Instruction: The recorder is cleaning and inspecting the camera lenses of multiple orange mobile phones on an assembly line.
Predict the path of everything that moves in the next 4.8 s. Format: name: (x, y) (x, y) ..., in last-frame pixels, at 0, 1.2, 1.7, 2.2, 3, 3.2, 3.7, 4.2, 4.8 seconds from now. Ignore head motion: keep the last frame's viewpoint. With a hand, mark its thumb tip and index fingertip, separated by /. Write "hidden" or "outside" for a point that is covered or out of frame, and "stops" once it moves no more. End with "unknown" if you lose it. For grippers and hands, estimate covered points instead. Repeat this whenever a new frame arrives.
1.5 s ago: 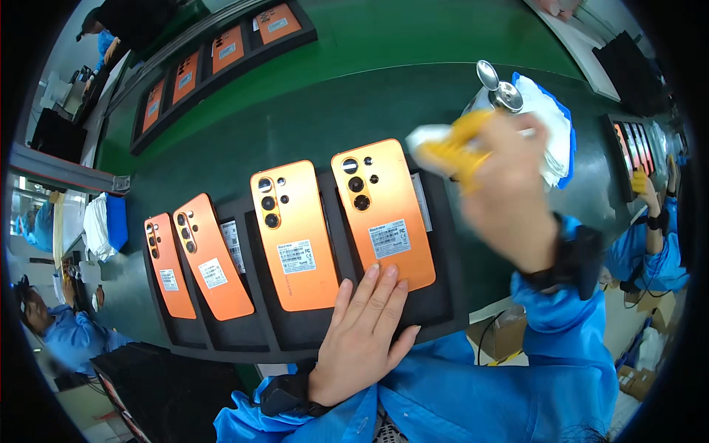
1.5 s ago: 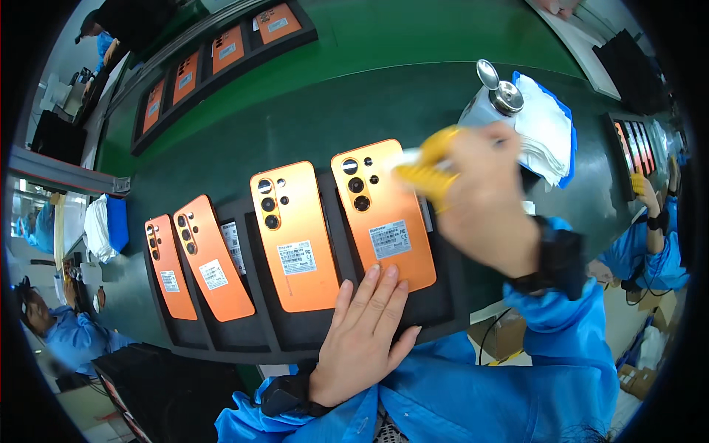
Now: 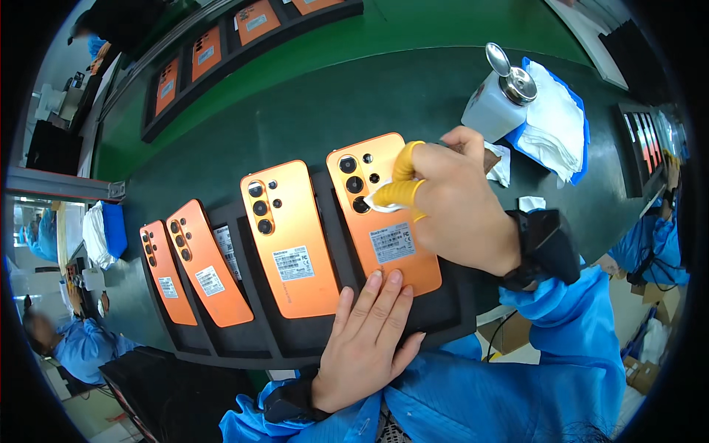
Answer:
small white wipe: (379, 200) (356, 163) (372, 188) (380, 206) (341, 186) (365, 156) (360, 187) (371, 187) (393, 246)
right hand: (417, 204)/(395, 198) (395, 183)/(400, 188) (394, 230)/(398, 225) (415, 209)/(386, 199) (383, 200)/(380, 195) (394, 189)/(389, 180) (391, 201)/(398, 204) (408, 205)/(389, 194) (425, 262)/(404, 246)

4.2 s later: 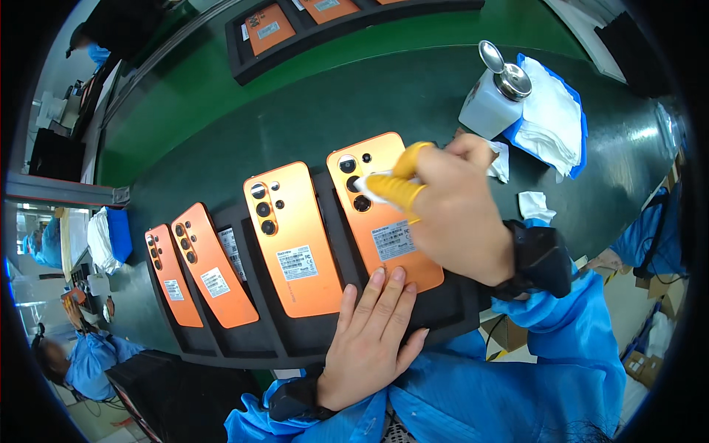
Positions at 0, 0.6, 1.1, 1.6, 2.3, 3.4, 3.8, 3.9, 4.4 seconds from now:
small white wipe: (369, 186) (391, 246) (387, 253) (398, 246) (419, 259) (426, 259) stops
brown cloth: (485, 152) (485, 152) (485, 152) (485, 152) (485, 152) (392, 181) (359, 193) (371, 180) (384, 171)
left hand: (418, 333)/(410, 287) (346, 294)/(352, 268) (325, 233)/(348, 205) (335, 279)/(344, 256) (369, 303)/(368, 288) (400, 301)/(391, 262) (402, 307)/(394, 265) (402, 308)/(394, 267) unknown
right hand: (406, 203)/(387, 193) (425, 259)/(404, 243) (416, 263)/(412, 259) (428, 247)/(417, 241) (453, 248)/(431, 240) (506, 135)/(483, 118) (401, 207)/(380, 198) (409, 202)/(385, 192) (420, 190)/(392, 185)

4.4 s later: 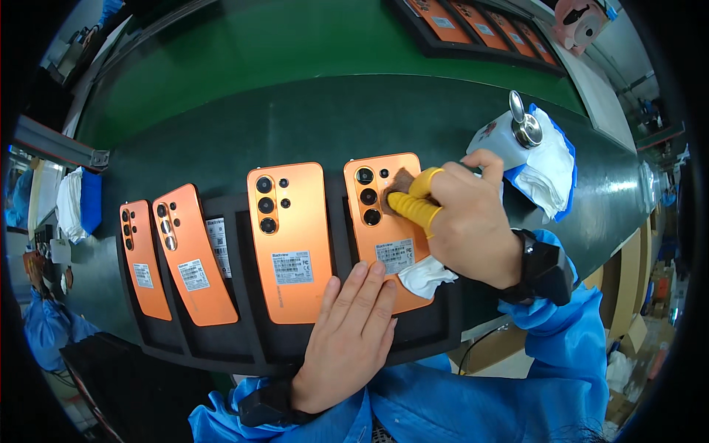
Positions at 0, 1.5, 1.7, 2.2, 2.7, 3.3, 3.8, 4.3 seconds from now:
brown cloth: (398, 189) (375, 209) (395, 199) (399, 193) (360, 192) (372, 196) (382, 199) hidden
right hand: (424, 213)/(399, 203) (418, 229)/(393, 223) (426, 227)/(399, 214) (426, 224)/(406, 204) (392, 205)/(381, 198) (397, 212)/(394, 209) (405, 211)/(400, 206) (475, 171)/(474, 157)

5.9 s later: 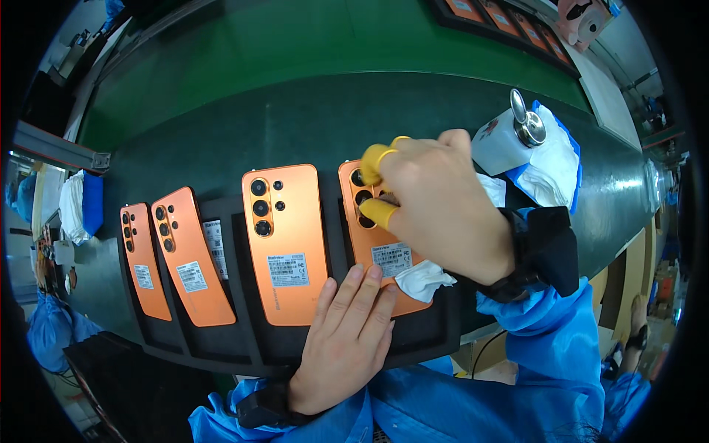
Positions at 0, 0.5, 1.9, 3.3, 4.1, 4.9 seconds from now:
right hand: (377, 205)/(388, 196) (403, 211)/(406, 207) (547, 152)/(539, 136) (402, 232)/(386, 218) (413, 222)/(392, 212) (406, 228)/(388, 217)

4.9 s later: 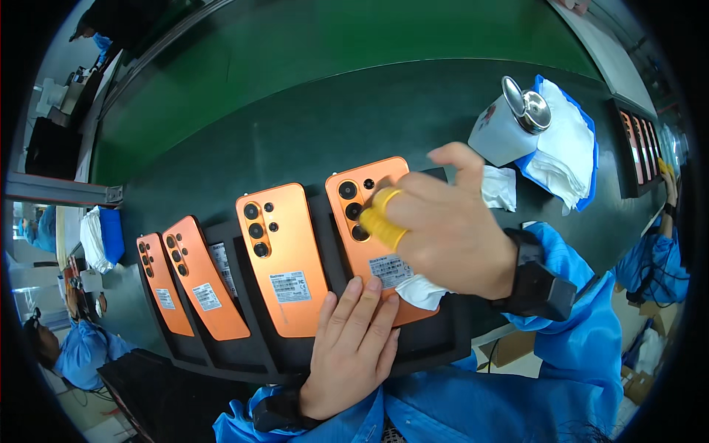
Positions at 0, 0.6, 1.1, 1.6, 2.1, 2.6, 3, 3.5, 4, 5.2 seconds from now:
brown cloth: (377, 197) (398, 162) hidden hidden hidden hidden hidden hidden (414, 193) (375, 181)
left hand: (390, 335)/(391, 297) (389, 337)/(391, 303) (395, 327)/(391, 292) (410, 305)/(407, 266) (411, 306)/(406, 266) (410, 306)/(406, 267) (409, 308)/(404, 268) (409, 320)/(405, 279) (395, 331)/(395, 293) (389, 336)/(388, 298)
right hand: (401, 235)/(381, 226) (418, 178)/(410, 164) (405, 228)/(385, 205) (445, 183)/(424, 167) (434, 186)/(420, 169) (435, 185)/(423, 169) (436, 185)/(421, 169) (432, 211)/(415, 194) (442, 223)/(426, 210) (403, 206)/(392, 192)

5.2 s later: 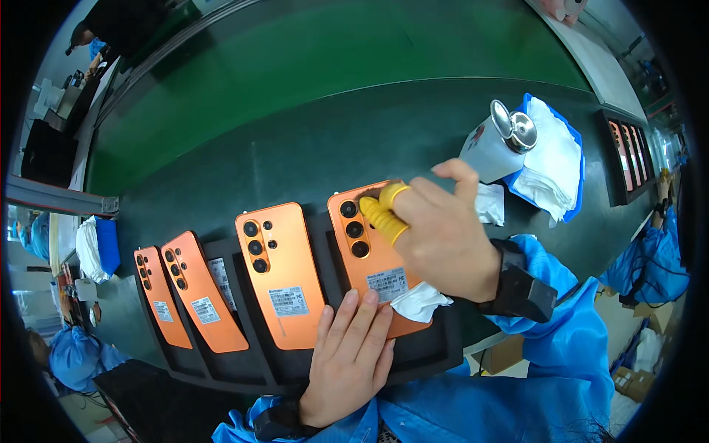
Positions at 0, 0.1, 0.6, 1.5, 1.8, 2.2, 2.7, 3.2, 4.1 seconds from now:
small white wipe: (420, 303) (420, 303) (420, 303) (420, 303) (420, 303) (420, 303) (420, 303) (420, 303) (357, 243)
brown cloth: (370, 198) (384, 185) (374, 228) (372, 224) (365, 226) (379, 197) (398, 182) (436, 187) (484, 226)
right hand: (398, 222)/(386, 209) (403, 212)/(394, 198) (403, 245)/(381, 236) (399, 253)/(380, 243) (394, 257)/(377, 247) (403, 223)/(386, 208) (418, 215)/(404, 196) (458, 211)/(441, 193) (392, 260)/(390, 252)

